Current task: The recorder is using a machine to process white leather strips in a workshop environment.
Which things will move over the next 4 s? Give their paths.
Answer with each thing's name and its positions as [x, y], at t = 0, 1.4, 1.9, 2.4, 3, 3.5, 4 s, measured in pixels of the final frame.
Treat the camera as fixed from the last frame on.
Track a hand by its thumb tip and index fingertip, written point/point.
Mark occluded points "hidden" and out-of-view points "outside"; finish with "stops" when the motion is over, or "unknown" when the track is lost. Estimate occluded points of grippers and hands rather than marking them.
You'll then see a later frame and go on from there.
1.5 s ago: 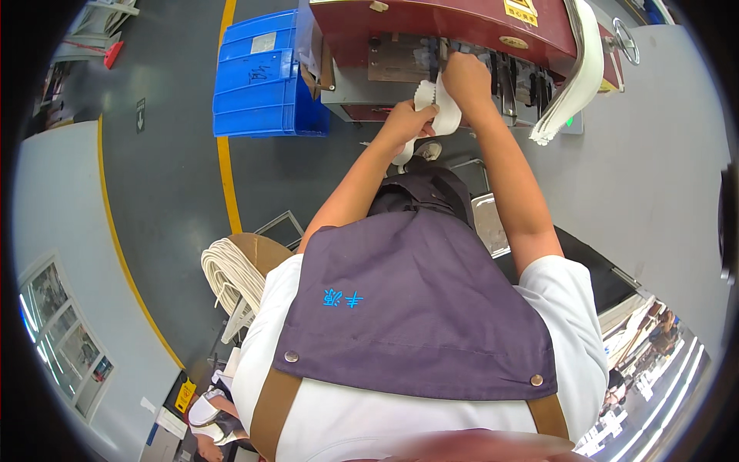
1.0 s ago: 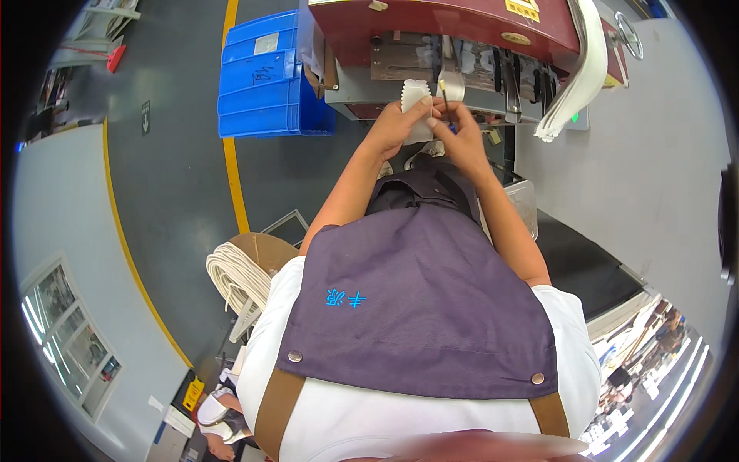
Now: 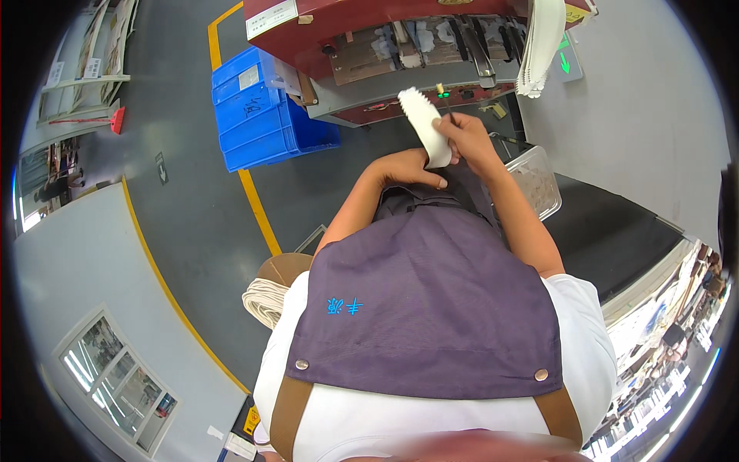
small dark-handled brush: [442, 97] [426, 61] [427, 54] [412, 38] [413, 40] [411, 33] [578, 60]
white leather strip: [426, 127] [419, 95] [418, 92] stops
left hand: [440, 181]/[447, 160] [409, 74]/[407, 89] [410, 66]/[407, 82] [412, 73]/[408, 78] [414, 73]/[412, 82] [417, 75]/[414, 84] [429, 100]/[415, 102]
right hand: [435, 125]/[441, 135] [418, 71]/[428, 84] [423, 64]/[433, 73] [425, 58]/[424, 54] [420, 62]/[427, 62] [420, 55]/[425, 54] [561, 62]/[553, 59]

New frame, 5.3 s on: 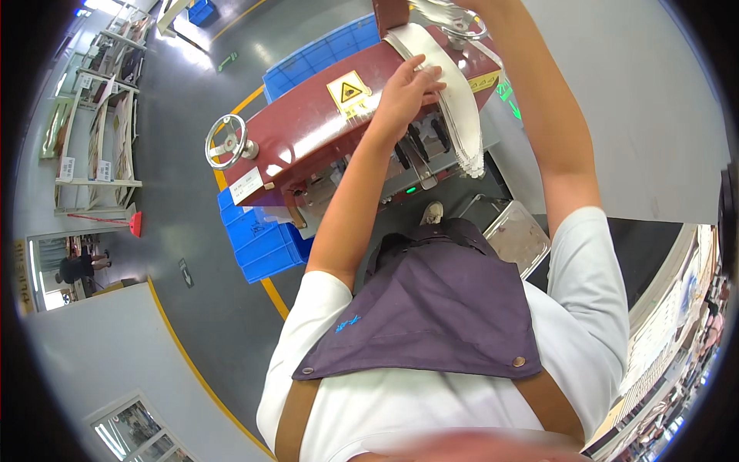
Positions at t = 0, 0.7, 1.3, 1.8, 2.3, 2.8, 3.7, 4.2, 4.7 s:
small dark-handled brush: hidden [541, 148] [451, 181] [376, 238] [411, 227] [668, 230] [380, 177] [379, 172] [385, 180]
bundle of white leather strips: [445, 69] [405, 131] [368, 231] [331, 263] [319, 253] [298, 272] [350, 216] [343, 206] [350, 204]
white leather strip: hidden hidden hidden [355, 256] [390, 245] [526, 238] [393, 213] [380, 205] [385, 207]
left hand: [433, 70]/[427, 59] [263, 61]/[302, 29] [387, 201]/[416, 189] [324, 243]/[378, 232] [328, 239]/[337, 221] [255, 278]/[253, 268] [367, 195]/[373, 201] [360, 192]/[364, 201] [371, 198]/[372, 202]
right hand: outside [527, 178]/[519, 166] [425, 187]/[417, 167] [366, 235]/[351, 229] [397, 236]/[394, 235] [645, 235]/[647, 237] [380, 188]/[385, 197] [374, 186]/[381, 197] [378, 189]/[388, 199]

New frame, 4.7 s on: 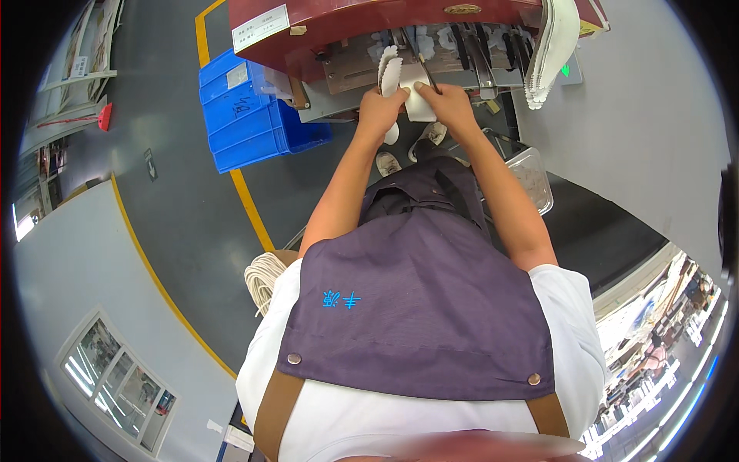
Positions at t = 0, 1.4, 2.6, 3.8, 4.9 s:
small dark-handled brush: [427, 74] [411, 51] [383, 72] [452, 103] [438, 60]
bundle of white leather strips: [389, 85] [387, 95] [375, 119] [341, 126] [384, 87]
white leather strip: [419, 104] [416, 89] hidden hidden hidden
white leather strip: hidden hidden hidden [433, 159] [420, 103]
left hand: [407, 88]/[404, 94] [400, 86]/[408, 92] [372, 104]/[403, 119] [352, 111]/[366, 107] [403, 75]/[406, 86]
right hand: [417, 81]/[422, 96] [424, 61]/[424, 60] [387, 90]/[385, 75] [439, 129]/[437, 127] [423, 69]/[429, 81]

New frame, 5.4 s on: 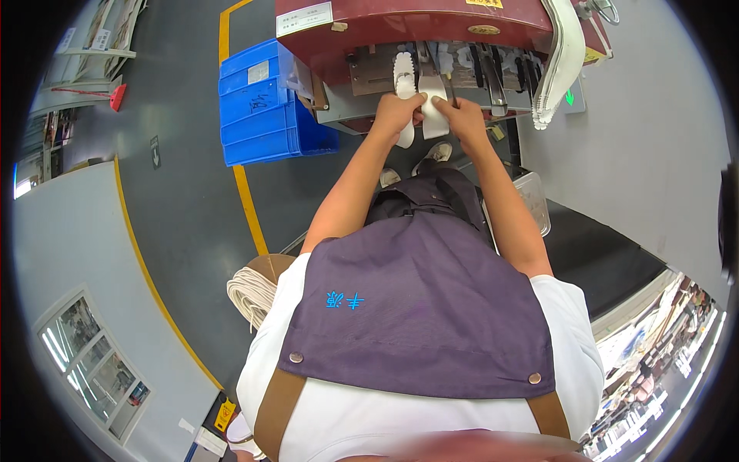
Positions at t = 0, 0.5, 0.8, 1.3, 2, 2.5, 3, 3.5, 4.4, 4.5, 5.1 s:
small dark-handled brush: [450, 90] [445, 68] [447, 70] [433, 61] [426, 58] [425, 65] [403, 105] [414, 106] [421, 147] [421, 152] [490, 114]
bundle of white leather strips: [404, 90] [407, 83] [409, 82] [403, 109] [411, 114] [386, 123] [394, 144] [407, 154] [404, 147] [401, 146] [357, 128]
white leather strip: [434, 111] [431, 110] [432, 109] [432, 111] [436, 116] [426, 112] [428, 82] [428, 82] hidden hidden hidden
left hand: [424, 95]/[422, 104] [423, 92]/[418, 102] [425, 91]/[420, 99] [420, 108]/[425, 117] [428, 114]/[430, 125] [397, 111]/[409, 123] [374, 115]/[420, 136] [397, 124]/[432, 141] [389, 120]/[424, 139] [387, 121]/[423, 135] [360, 112]/[370, 106]
right hand: [435, 97]/[441, 113] [434, 84]/[441, 97] [435, 86]/[442, 95] [444, 79]/[438, 72] [438, 76]/[441, 79] [438, 77]/[437, 72] [403, 123]/[396, 111] [418, 140]/[416, 129] [423, 140]/[425, 135] [422, 144]/[426, 138] [460, 133]/[455, 136]

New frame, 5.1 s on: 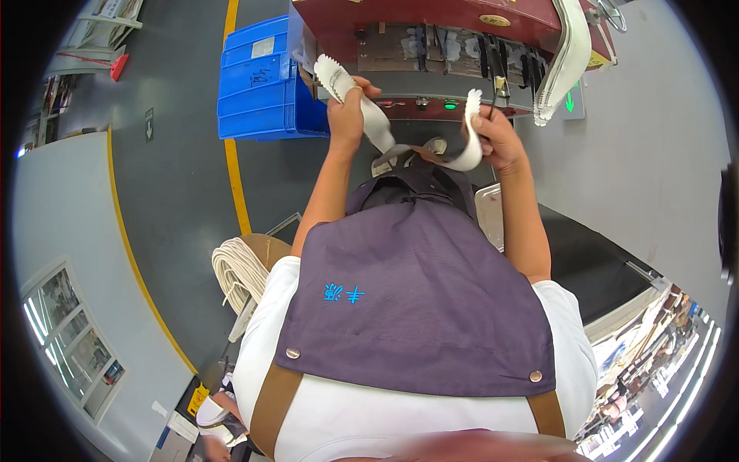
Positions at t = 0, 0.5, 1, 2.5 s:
small dark-handled brush: [494, 102] [456, 82] [461, 79] [480, 66]
bundle of white leather strips: [358, 104] [408, 75] stops
white leather strip: [470, 144] [437, 97] [442, 107] [435, 92]
left hand: [363, 88]/[374, 84] [427, 79]/[427, 85] [425, 76]/[426, 84] [427, 86]/[423, 89]
right hand: [463, 117]/[457, 120] [442, 88]/[442, 101] [444, 85]/[447, 98] [466, 68]/[465, 79]

